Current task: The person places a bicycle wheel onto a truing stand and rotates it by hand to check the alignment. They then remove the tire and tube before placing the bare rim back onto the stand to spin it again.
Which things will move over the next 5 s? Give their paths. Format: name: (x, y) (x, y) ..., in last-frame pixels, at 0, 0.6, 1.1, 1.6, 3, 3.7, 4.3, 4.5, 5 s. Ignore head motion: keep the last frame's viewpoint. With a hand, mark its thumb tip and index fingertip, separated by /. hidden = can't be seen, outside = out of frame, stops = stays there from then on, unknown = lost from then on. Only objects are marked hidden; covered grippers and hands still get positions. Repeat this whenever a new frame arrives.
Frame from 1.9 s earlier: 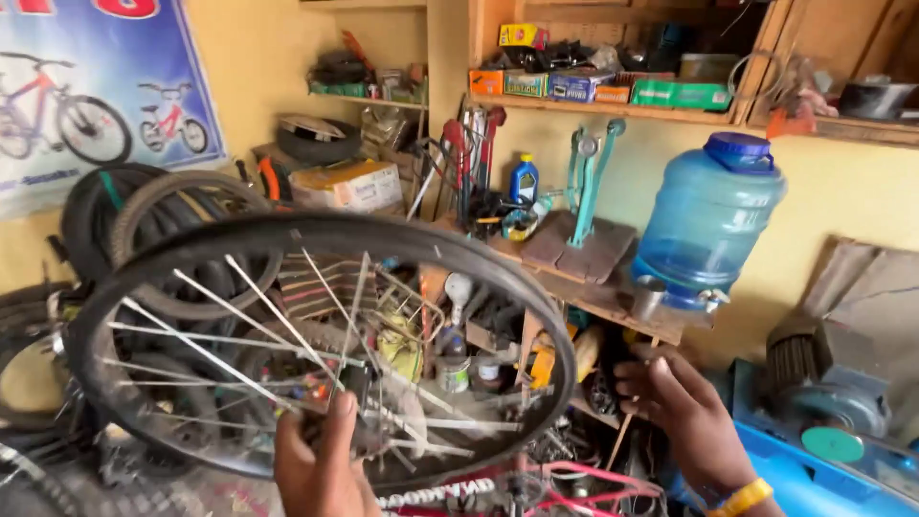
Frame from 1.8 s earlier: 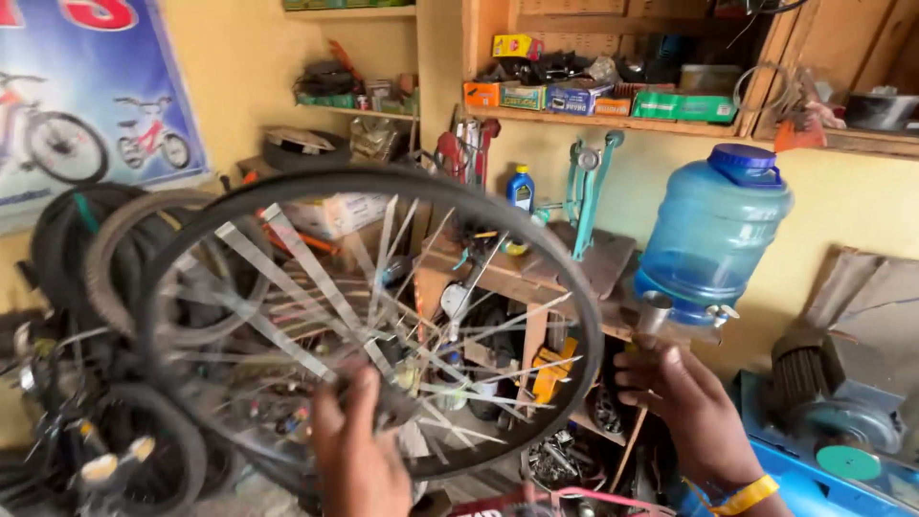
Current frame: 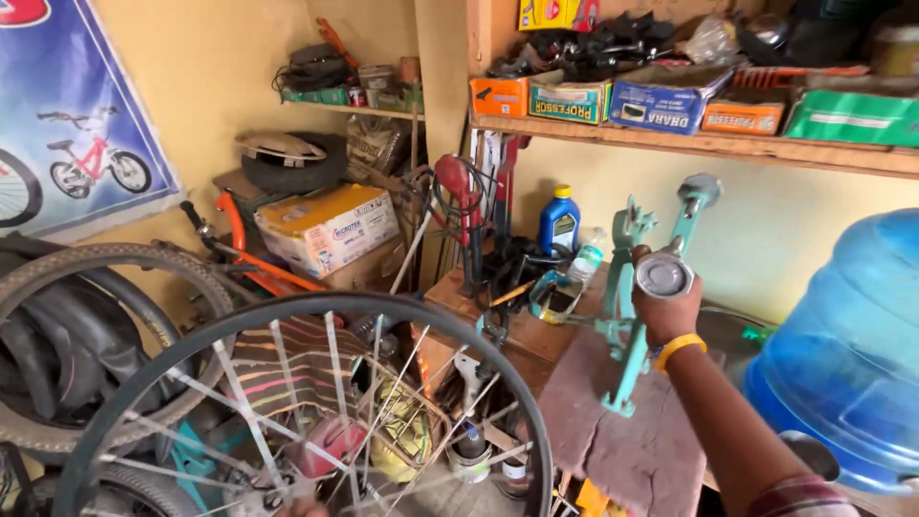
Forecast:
green truing stand on wooden base: (632, 345) outside outside outside outside outside stops
right hand: (629, 262)/(634, 265) (734, 439)/(743, 456) outside outside outside outside outside outside outside

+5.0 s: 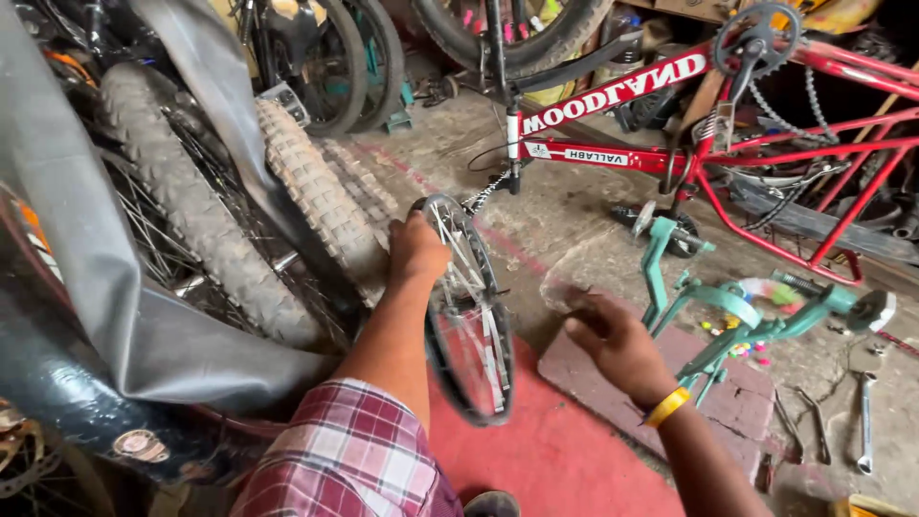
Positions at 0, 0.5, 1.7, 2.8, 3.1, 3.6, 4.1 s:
black spoked bicycle wheel rim: (465, 309) (430, 307) stops
green truing stand on wooden base: (711, 330) (711, 330) (725, 323) (720, 312) (724, 311) (730, 307) (720, 312)
left hand: (439, 244)/(420, 221) (593, 242)/(577, 217) (640, 241)/(634, 214) (651, 229)/(648, 207) (649, 221)/(642, 199) (653, 222)/(648, 203) (639, 210)/(629, 218)
right hand: (566, 328)/(567, 304) (778, 323)/(797, 293) (881, 306)/(874, 291) (897, 291)/(861, 304) (901, 285)/(871, 293) (910, 277)/(880, 284) (900, 279)/(869, 303)

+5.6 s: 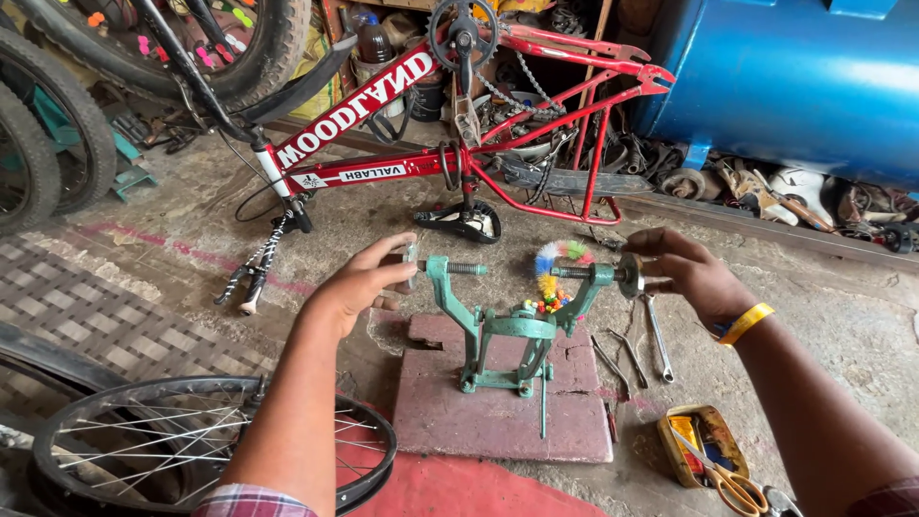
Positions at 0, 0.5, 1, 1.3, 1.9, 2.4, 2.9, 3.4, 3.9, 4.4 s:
left hand: (411, 259)/(409, 242) (407, 245)/(408, 258) (420, 270)/(414, 234) (413, 269)/(411, 241) (408, 263)/(410, 239) (395, 245)/(402, 255) (409, 265)/(403, 239) (402, 252)/(402, 246) (401, 269)/(399, 232) (392, 258)/(396, 237)
right hand: (642, 256)/(627, 243) (643, 259)/(626, 243) (641, 252)/(623, 247) (640, 259)/(623, 250) (648, 240)/(630, 251) (643, 250)/(625, 254) (645, 245)/(629, 269) (646, 248)/(628, 261) (641, 249)/(627, 251) (634, 248)/(621, 255)

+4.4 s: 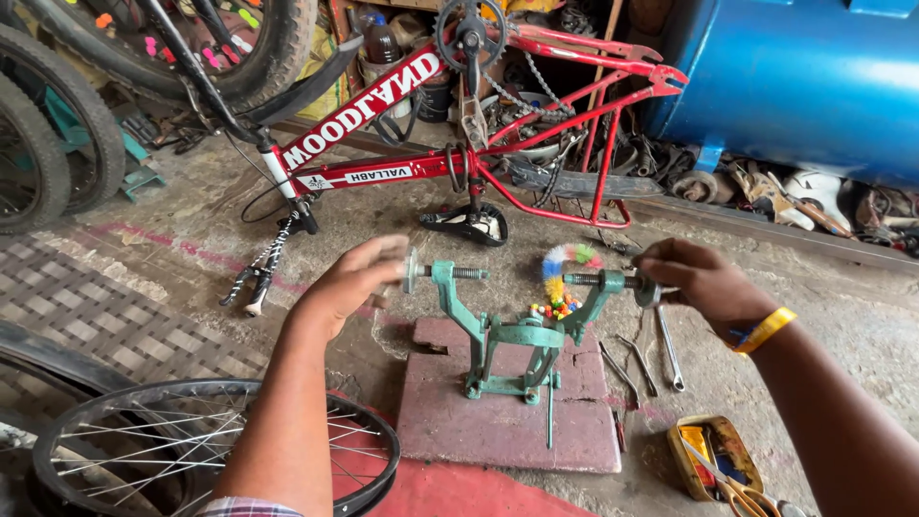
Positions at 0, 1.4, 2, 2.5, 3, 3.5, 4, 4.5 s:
left hand: (402, 264)/(407, 243) (408, 270)/(412, 240) (413, 270)/(415, 245) (414, 276)/(413, 239) (417, 240)/(412, 241) (485, 288)/(482, 271) (488, 286)/(478, 271) (488, 286)/(479, 280)
right hand: (652, 257)/(638, 263) (661, 257)/(641, 252) (670, 248)/(647, 264) (674, 258)/(655, 265) (651, 267)/(637, 250) (586, 283)/(583, 272) (580, 290)/(576, 268) (584, 295)/(592, 265)

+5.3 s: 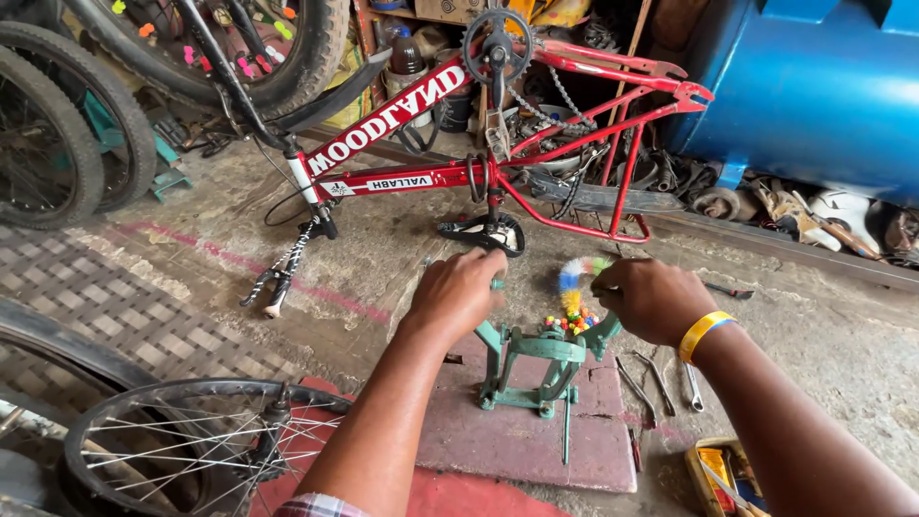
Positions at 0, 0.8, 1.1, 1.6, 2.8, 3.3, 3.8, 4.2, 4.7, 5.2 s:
left hand: (501, 294)/(494, 282) (492, 296)/(487, 274) (493, 289)/(485, 280) (523, 304)/(512, 277) (549, 316)/(518, 276) (550, 317)/(515, 280) (555, 318)/(519, 279) stops
right hand: (596, 301)/(596, 278) (597, 300)/(596, 283) (595, 306)/(597, 283) (660, 254)/(669, 242) (689, 266)/(675, 258) (690, 270)/(672, 275) (691, 276)/(673, 279) (689, 277)/(674, 271) (685, 261)/(678, 260) (698, 264)/(684, 280)

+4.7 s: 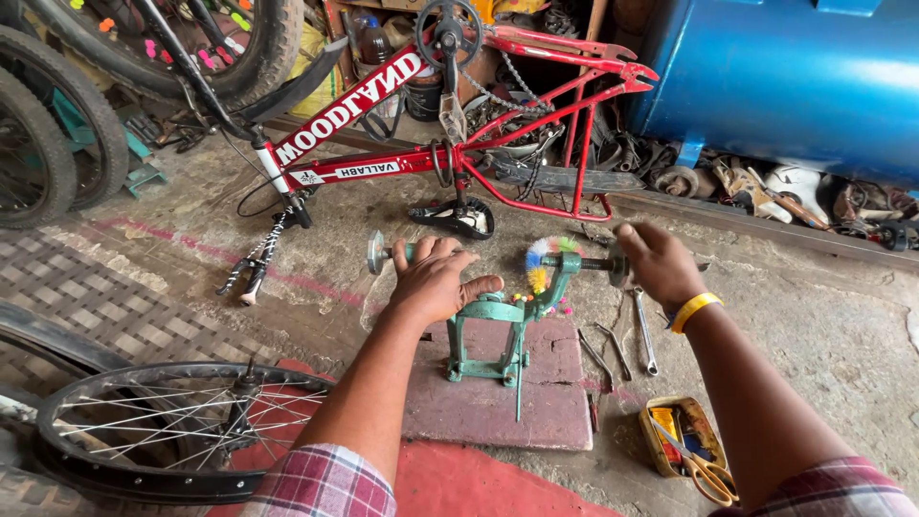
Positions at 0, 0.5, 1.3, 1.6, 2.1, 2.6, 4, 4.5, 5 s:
left hand: (501, 287)/(473, 258) (500, 287)/(473, 257) (501, 285)/(474, 255) (502, 286)/(475, 255) (502, 286)/(475, 255) (502, 283)/(475, 253) (490, 340)/(462, 335) stops
right hand: (614, 232)/(613, 233) (630, 235)/(621, 252) (635, 235)/(620, 240) (633, 222)/(620, 228) (630, 238)/(621, 237) (620, 243)/(619, 226) (452, 246)/(467, 268) (449, 252)/(462, 262) (453, 245)/(463, 266)

